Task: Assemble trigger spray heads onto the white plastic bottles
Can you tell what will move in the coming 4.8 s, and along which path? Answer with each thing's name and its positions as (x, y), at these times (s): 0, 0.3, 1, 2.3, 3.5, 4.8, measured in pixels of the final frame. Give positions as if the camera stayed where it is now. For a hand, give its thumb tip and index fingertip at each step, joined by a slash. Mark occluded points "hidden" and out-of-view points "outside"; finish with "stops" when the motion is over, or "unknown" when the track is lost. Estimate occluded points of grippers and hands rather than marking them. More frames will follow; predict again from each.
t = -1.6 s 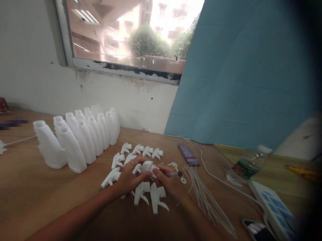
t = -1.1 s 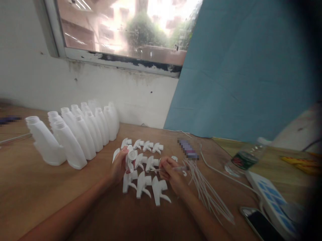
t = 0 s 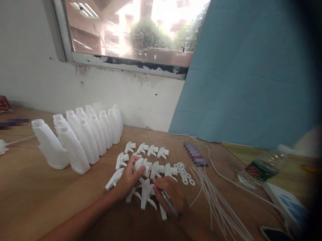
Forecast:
white trigger spray head: (142, 165) (142, 167) (141, 169) (141, 177) (141, 176) (121, 150)
thin pen-like metal tool: (169, 200) (171, 197) (178, 192) (174, 184) (172, 214) (209, 167)
left hand: (145, 165)/(142, 162) (147, 168)/(142, 163) (147, 166)/(143, 167) (146, 164)/(144, 177) (145, 161)/(145, 174) (126, 147)/(124, 146)
right hand: (158, 187)/(153, 182) (158, 185)/(154, 183) (161, 179)/(162, 188) (161, 177)/(160, 182) (154, 193)/(145, 185) (199, 157)/(193, 159)

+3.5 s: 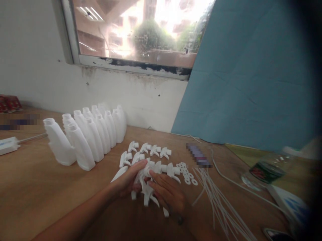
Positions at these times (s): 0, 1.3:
white trigger spray head: (144, 174) (125, 149)
thin pen-like metal tool: (174, 210) (211, 168)
left hand: (149, 160)/(148, 172) (130, 146)/(128, 146)
right hand: (157, 190)/(148, 182) (201, 157)/(195, 160)

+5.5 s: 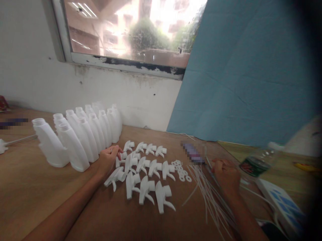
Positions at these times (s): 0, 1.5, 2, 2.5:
left hand: (119, 146)/(121, 158) (117, 147)/(117, 138) (114, 158)/(117, 158) (117, 152)/(119, 150)
right hand: (219, 163)/(213, 169) (220, 160)/(215, 155) (221, 168)/(216, 164) (217, 160)/(216, 152)

